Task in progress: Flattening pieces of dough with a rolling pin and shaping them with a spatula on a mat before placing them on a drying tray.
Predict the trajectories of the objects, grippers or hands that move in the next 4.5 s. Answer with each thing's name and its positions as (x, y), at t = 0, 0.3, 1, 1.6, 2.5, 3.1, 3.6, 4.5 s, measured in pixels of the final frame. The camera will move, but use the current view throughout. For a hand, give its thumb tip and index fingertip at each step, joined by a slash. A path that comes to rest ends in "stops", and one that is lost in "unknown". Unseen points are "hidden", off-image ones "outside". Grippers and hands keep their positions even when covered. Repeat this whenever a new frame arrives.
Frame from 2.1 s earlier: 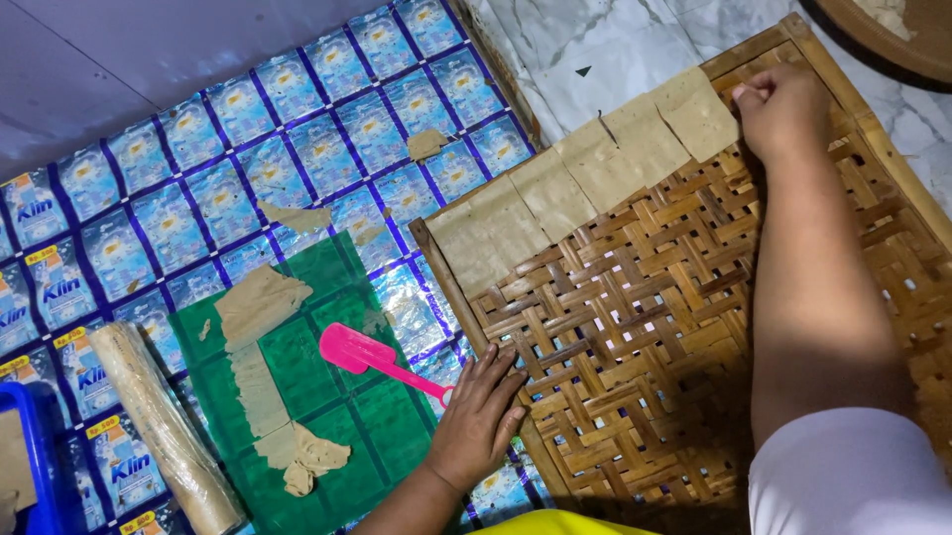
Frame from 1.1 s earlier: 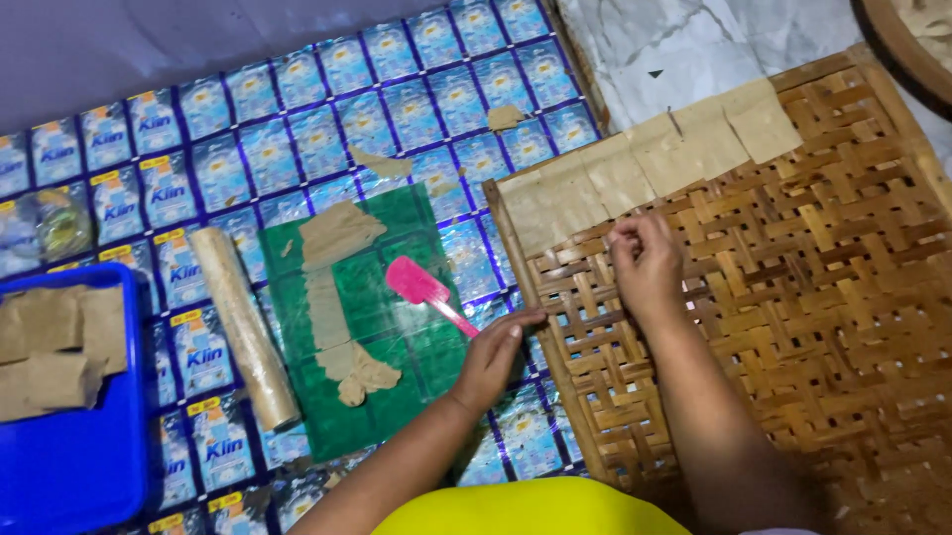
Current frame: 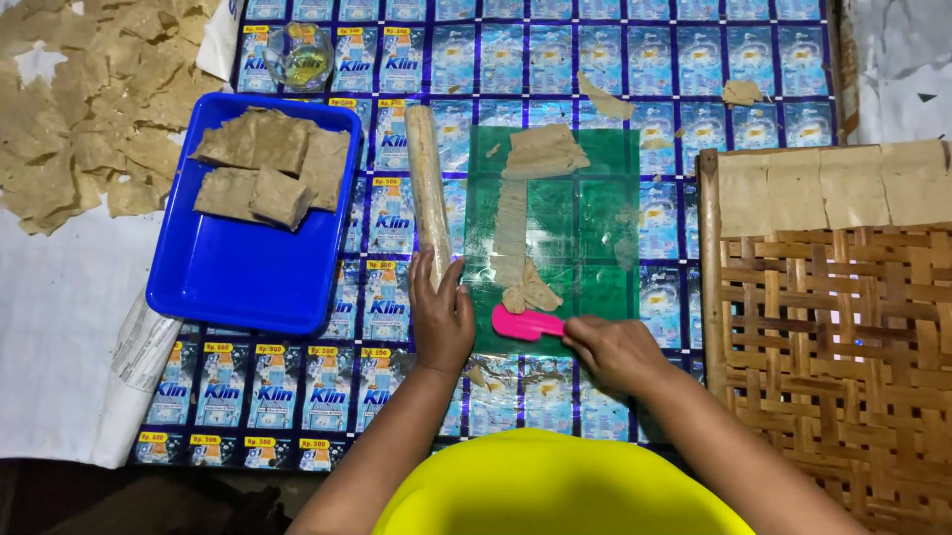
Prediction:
wooden rolling pin: (428, 204) (428, 204) (428, 204) (428, 204) (524, 175) (522, 169) (527, 183) (534, 154)
pink plastic spatula: (555, 327) (543, 227) (611, 144) (598, 198) (545, 322) stops
tan dough sheet: (546, 152) (546, 152) (538, 153) (542, 184) (546, 190) (546, 190) (542, 175) (541, 191)
dough strip with crumpled end: (518, 260) (528, 205) hidden hidden hidden hidden hidden hidden
left hand: (460, 285)/(463, 259) (464, 285)/(463, 256) (503, 143)/(503, 120) (510, 197)/(517, 193) (522, 191)/(534, 149) (501, 120)/(488, 134) (506, 144)/(495, 122) (510, 113)/(487, 129)
right hand: (575, 341)/(569, 333) (557, 243)/(559, 239) (621, 144)/(619, 151) (611, 215)/(602, 196) (580, 129)/(592, 143) (592, 131)/(592, 129) (580, 152)/(591, 122) (594, 119)/(607, 133)

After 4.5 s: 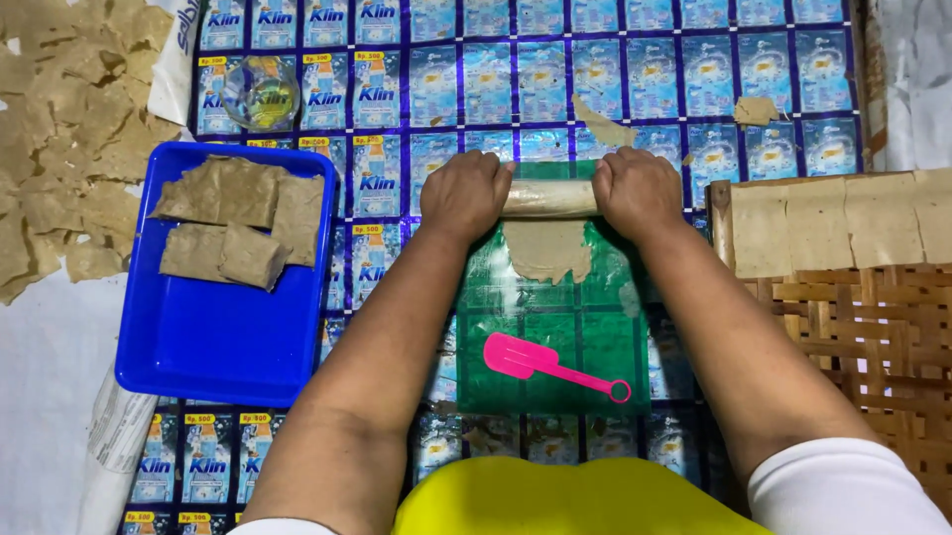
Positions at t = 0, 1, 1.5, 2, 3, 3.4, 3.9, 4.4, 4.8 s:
wooden rolling pin: (538, 198) (542, 251) (542, 283) (547, 253) (546, 300) (553, 330) (551, 320) (550, 285) (544, 318)
tan dough sheet: (547, 235) (551, 256) (548, 261) (555, 254) (555, 264) (557, 278) (554, 273) (553, 274) (553, 295)
left hand: (512, 168)/(489, 181) (496, 223)/(499, 173) (511, 273)/(505, 232) (509, 218)/(506, 175) (521, 300)/(511, 260) (521, 353)/(513, 310) (519, 334)/(508, 295) (524, 270)/(507, 238) (507, 336)/(492, 295)
right hand: (598, 165)/(611, 176) (584, 200)/(595, 162) (585, 258)/(599, 216) (589, 208)/(599, 170) (590, 286)/(612, 240) (591, 341)/(621, 293) (591, 322)/(619, 275) (585, 259)/(604, 225) (588, 329)/(615, 285)

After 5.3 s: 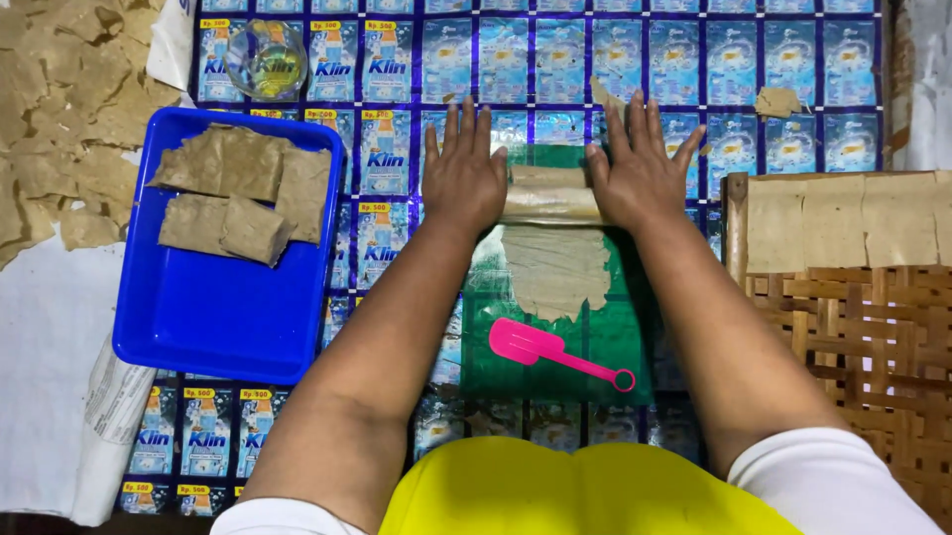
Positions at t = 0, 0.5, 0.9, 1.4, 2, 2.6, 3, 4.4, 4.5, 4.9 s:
wooden rolling pin: (544, 205) (544, 209) (535, 255) (541, 245) (542, 280) (541, 322) (541, 283) (545, 320) (546, 323) (476, 231)
pink plastic spatula: (556, 352) (556, 352) (556, 352) (556, 352) (556, 352) (556, 352) (556, 352) (556, 352) (556, 352) (552, 374)
left hand: (500, 150)/(480, 110) (493, 174)/(481, 123) (496, 263)/(490, 225) (498, 206)/(483, 180) (497, 261)/(488, 222) (498, 354)/(490, 310) (508, 288)/(490, 243) (512, 362)/(500, 315) (512, 357)/(502, 315) (473, 314)/(443, 303)
right hand: (591, 145)/(613, 106) (585, 157)/(610, 114) (579, 256)/(608, 208) (592, 206)/(612, 179) (591, 259)/(612, 221) (601, 345)/(612, 304) (575, 288)/(604, 241) (585, 363)/(606, 314) (590, 359)/(613, 310) (558, 392)/(549, 368)

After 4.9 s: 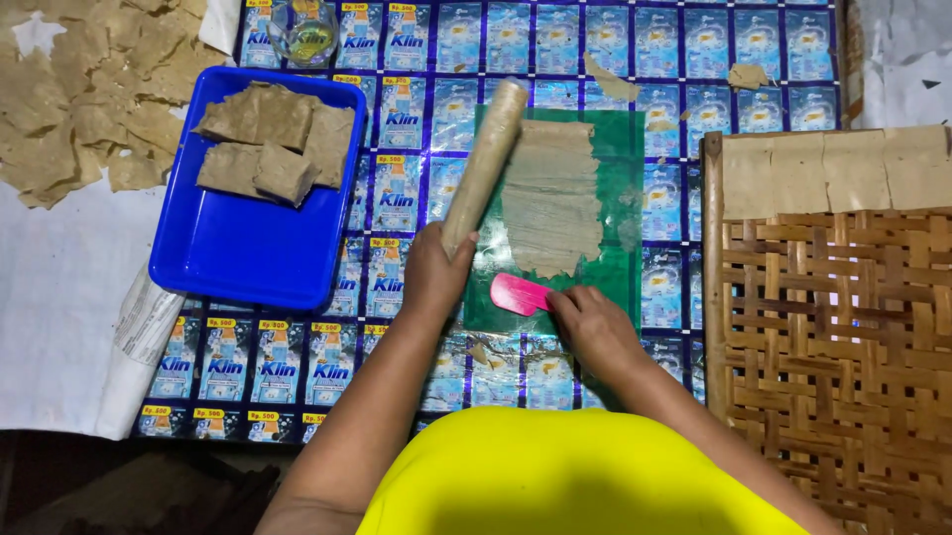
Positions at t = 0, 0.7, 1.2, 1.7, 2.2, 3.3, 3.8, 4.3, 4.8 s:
wooden rolling pin: (482, 171) (442, 171) (459, 179) stops
pink plastic spatula: (552, 303) (670, 163) (655, 146) (619, 142) (577, 141) (658, 232) (606, 228) (605, 223) (614, 269)
left hand: (479, 240)/(450, 233) (458, 242)/(459, 201) (525, 266)/(524, 228) (522, 267)/(521, 228) (520, 266)/(523, 231) (537, 277)/(538, 258) stops
right hand: (557, 319)/(549, 296) (656, 163)/(661, 162) (639, 149)/(644, 150) (600, 146)/(606, 149) (557, 146)/(564, 147) (645, 238)/(650, 239) (590, 231)/(595, 236) (592, 228)/(596, 225) (610, 266)/(623, 274)

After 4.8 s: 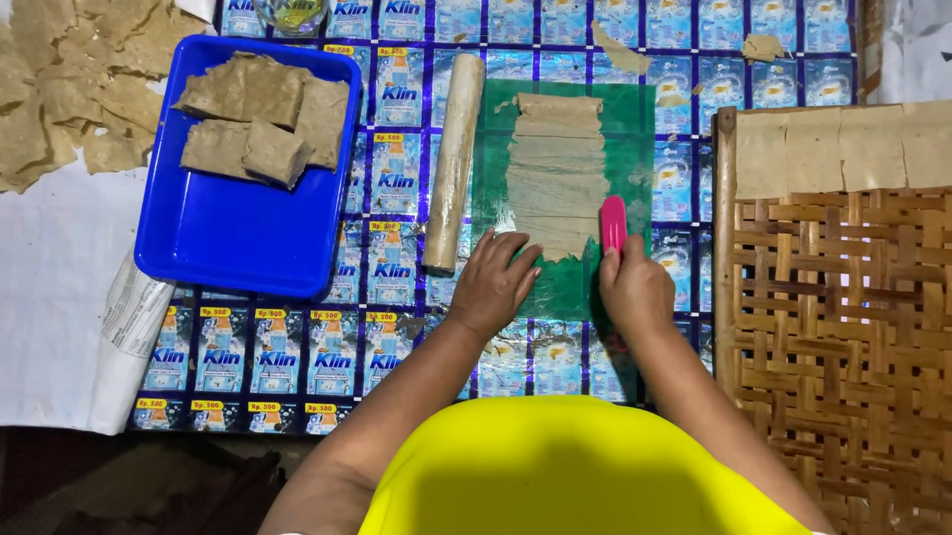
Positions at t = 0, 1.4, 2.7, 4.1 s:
pink plastic spatula: (614, 256) (558, 294) (604, 89) (591, 248)
small crumpled dough scrap: hidden (537, 270) (490, 208) (490, 208)
ragged dough offcut: (558, 114) (558, 114) (543, 97) (550, 98)
left hand: (540, 269)/(538, 247) (544, 283)/(554, 232) (511, 263)/(507, 226) (516, 268)/(512, 233)
right hand: (610, 253)/(624, 261) (555, 301)/(565, 296) (592, 90)/(598, 89) (587, 236)/(598, 235)

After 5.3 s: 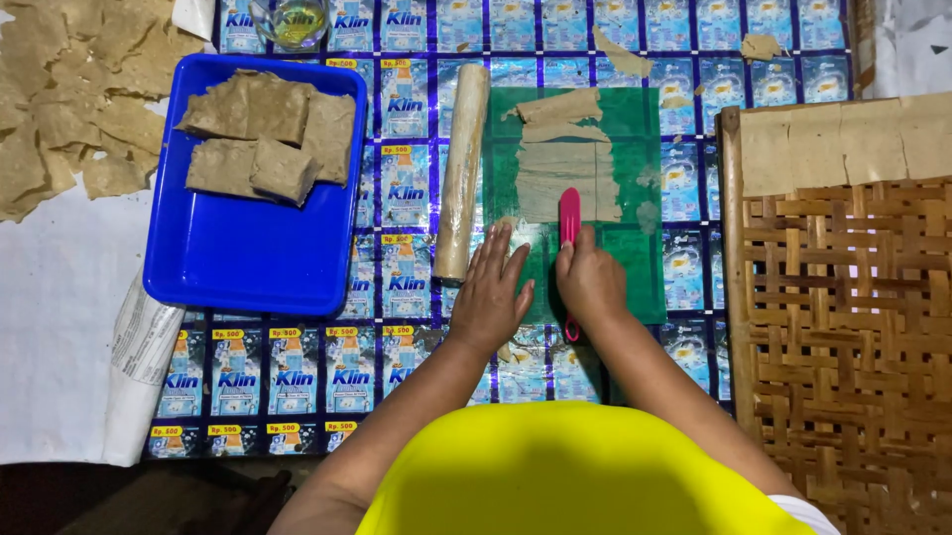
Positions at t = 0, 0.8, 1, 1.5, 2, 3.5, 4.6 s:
pink plastic spatula: (570, 257) (556, 249) (556, 231) (576, 188) (654, 262) (628, 189) (658, 207)
tan dough sheet: (567, 181) (567, 181) (567, 181) (567, 181) (567, 181) (569, 168) (554, 234)
left hand: (531, 281)/(527, 247) (531, 282)/(527, 245) (529, 281)/(526, 245) (529, 279)/(525, 246) (528, 272)/(525, 239) (521, 179)/(533, 170) (512, 179)/(549, 212)
right hand: (566, 248)/(577, 248) (551, 239)/(565, 235) (551, 218)/(565, 215) (569, 179)/(581, 179) (648, 272)/(632, 241) (612, 177)/(612, 184) (633, 193)/(609, 187)

